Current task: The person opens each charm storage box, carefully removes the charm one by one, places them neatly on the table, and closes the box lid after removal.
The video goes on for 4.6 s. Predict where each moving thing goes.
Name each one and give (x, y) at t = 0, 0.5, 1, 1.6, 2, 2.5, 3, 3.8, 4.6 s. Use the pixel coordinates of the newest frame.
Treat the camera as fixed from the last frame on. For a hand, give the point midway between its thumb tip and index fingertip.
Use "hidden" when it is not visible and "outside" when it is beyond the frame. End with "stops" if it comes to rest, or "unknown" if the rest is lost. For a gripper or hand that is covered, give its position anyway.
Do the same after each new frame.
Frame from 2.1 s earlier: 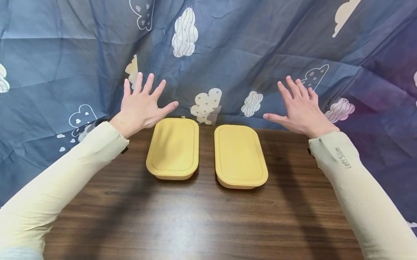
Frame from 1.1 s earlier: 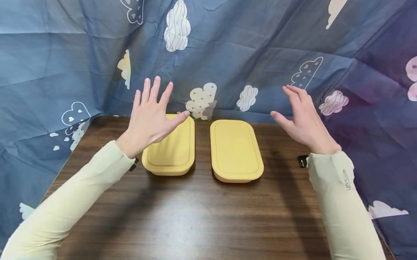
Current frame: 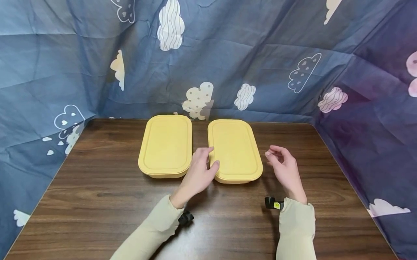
yellow box lid: (235, 149) (235, 149) (233, 148) (233, 148) (234, 147) (233, 146) (234, 146) (236, 141) (238, 135)
right hand: (275, 149) (270, 156) (264, 161) (263, 162) (263, 161) (263, 160) (263, 160) (266, 156) (266, 153)

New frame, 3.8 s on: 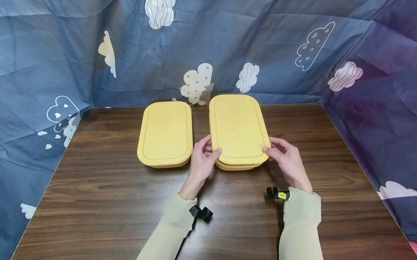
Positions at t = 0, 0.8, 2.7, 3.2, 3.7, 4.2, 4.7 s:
yellow box lid: (238, 129) (240, 123) hidden (294, 121) (303, 124) (311, 127) (308, 129)

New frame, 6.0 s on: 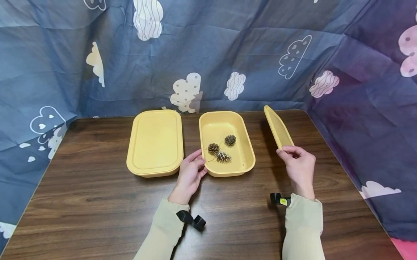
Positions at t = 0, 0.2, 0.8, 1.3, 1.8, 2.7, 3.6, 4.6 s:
yellow box lid: (279, 131) (278, 132) (279, 142) (278, 144) (277, 145) (276, 146) (276, 146) (271, 147)
left hand: (211, 155) (211, 155) (211, 155) (211, 155) (211, 154) (211, 154) (210, 155) (205, 146)
right hand: (286, 150) (280, 152) (273, 160) (270, 164) (269, 166) (267, 167) (268, 166) (274, 148)

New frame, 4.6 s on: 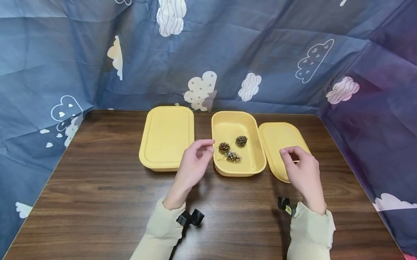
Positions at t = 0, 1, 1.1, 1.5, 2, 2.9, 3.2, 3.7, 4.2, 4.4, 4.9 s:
yellow box lid: (167, 136) (167, 136) (167, 136) (168, 135) (168, 136) (168, 135) (169, 134) (169, 132) (167, 127) stops
left hand: (219, 145) (146, 141) (144, 141) (147, 145) (151, 147) (151, 147) (151, 146) (150, 144) (147, 140) stops
right hand: (288, 152) (206, 140) (201, 142) (198, 146) (197, 149) (196, 148) (196, 147) stops

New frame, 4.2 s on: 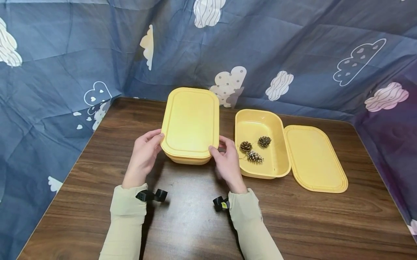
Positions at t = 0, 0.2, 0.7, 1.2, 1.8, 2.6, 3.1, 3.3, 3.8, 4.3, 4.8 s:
yellow box lid: (191, 121) (191, 122) (189, 122) (176, 118) (136, 104) (120, 111) (124, 112) (129, 117) (128, 126) (128, 128) (130, 131)
left hand: (171, 132) (172, 133) (171, 133) (158, 130) (126, 125) (118, 125) (128, 130) (134, 133) (142, 135) (147, 139) (151, 146)

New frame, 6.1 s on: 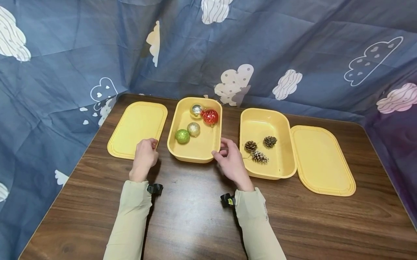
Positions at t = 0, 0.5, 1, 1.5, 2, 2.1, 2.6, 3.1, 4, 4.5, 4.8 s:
left hand: (161, 146) (165, 144) (165, 140) (167, 132) (176, 133) (178, 134) (187, 137) (192, 136) (194, 137) stops

